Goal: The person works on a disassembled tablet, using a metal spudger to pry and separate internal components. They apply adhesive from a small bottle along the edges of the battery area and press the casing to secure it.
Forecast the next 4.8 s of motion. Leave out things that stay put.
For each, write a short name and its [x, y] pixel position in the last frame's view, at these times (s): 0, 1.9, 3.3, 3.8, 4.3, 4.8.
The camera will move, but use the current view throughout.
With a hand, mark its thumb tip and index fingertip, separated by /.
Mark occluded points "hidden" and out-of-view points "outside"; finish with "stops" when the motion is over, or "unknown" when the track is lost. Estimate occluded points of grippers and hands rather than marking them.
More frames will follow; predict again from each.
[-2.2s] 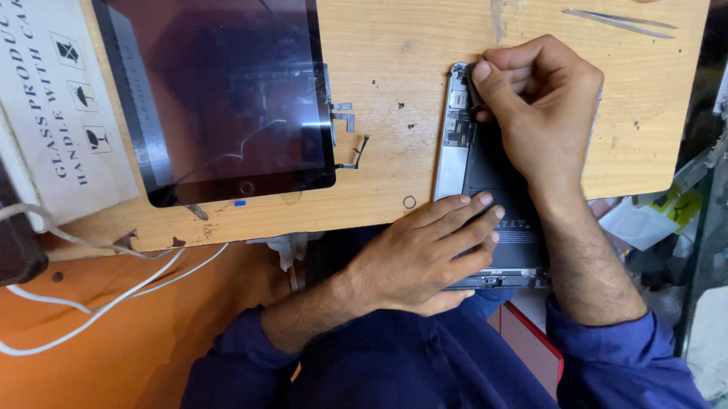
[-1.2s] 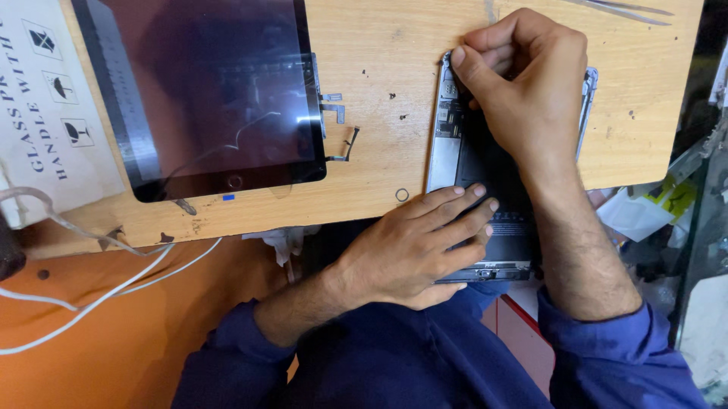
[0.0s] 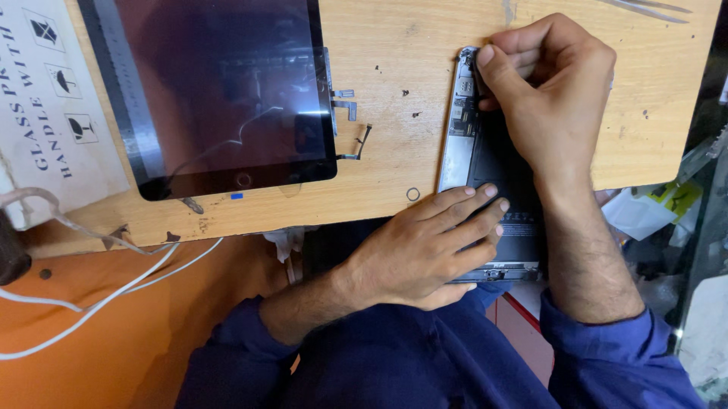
opened tablet body with battery: [518, 167] [516, 185] [517, 177] stops
small flat metal pry blade: [479, 68] [638, 64] stops
small adhesive bottle with green nozzle: hidden outside [598, 94] [602, 92] [617, 93] [649, 102]
right hand: [487, 46]/[499, 50] outside [562, 112]/[598, 52] [566, 108]/[605, 55] [584, 108]/[629, 65] [610, 114]/[658, 75]

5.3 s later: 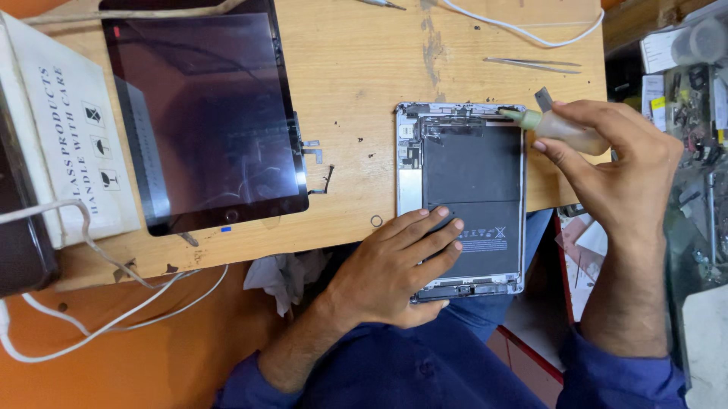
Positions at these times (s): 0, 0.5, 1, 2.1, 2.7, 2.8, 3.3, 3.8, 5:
opened tablet body with battery: [461, 201] [467, 205] [467, 204] [469, 201] [473, 198] stops
small flat metal pry blade: [544, 100] [544, 100] [544, 100] [466, 123] [431, 120] [428, 120] hidden hidden hidden
small adhesive bottle with green nozzle: [564, 131] outside outside [554, 0] stops
left hand: [443, 303]/[454, 247] [451, 305]/[464, 249] [451, 303]/[464, 248] [468, 300]/[474, 240] stops
right hand: [543, 138]/[568, 107] outside outside [472, 120]/[479, 105] [430, 109]/[439, 106] [424, 111]/[434, 107] [412, 112]/[420, 103] [411, 117]/[419, 109] [414, 113]/[418, 103]

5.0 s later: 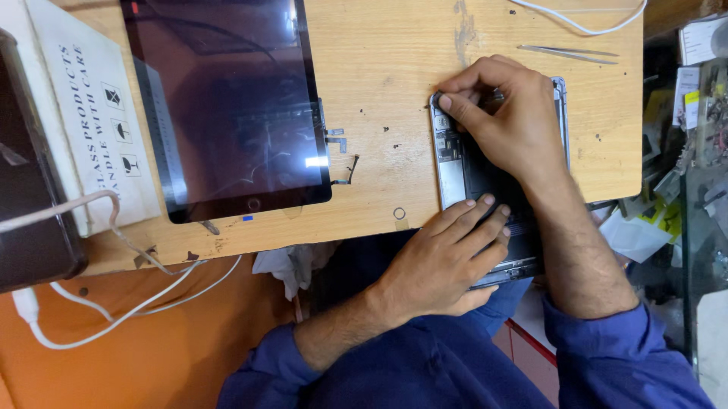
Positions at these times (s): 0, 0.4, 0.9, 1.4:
opened tablet body with battery: [503, 187] [501, 188] [503, 194] [507, 203]
left hand: [491, 293]/[499, 237] [487, 294]/[500, 237] [482, 299]/[498, 240] [473, 309]/[482, 251]
right hand: [445, 99]/[450, 89] [438, 102]/[443, 87] [596, 94]/[610, 85] [603, 58]/[617, 50]

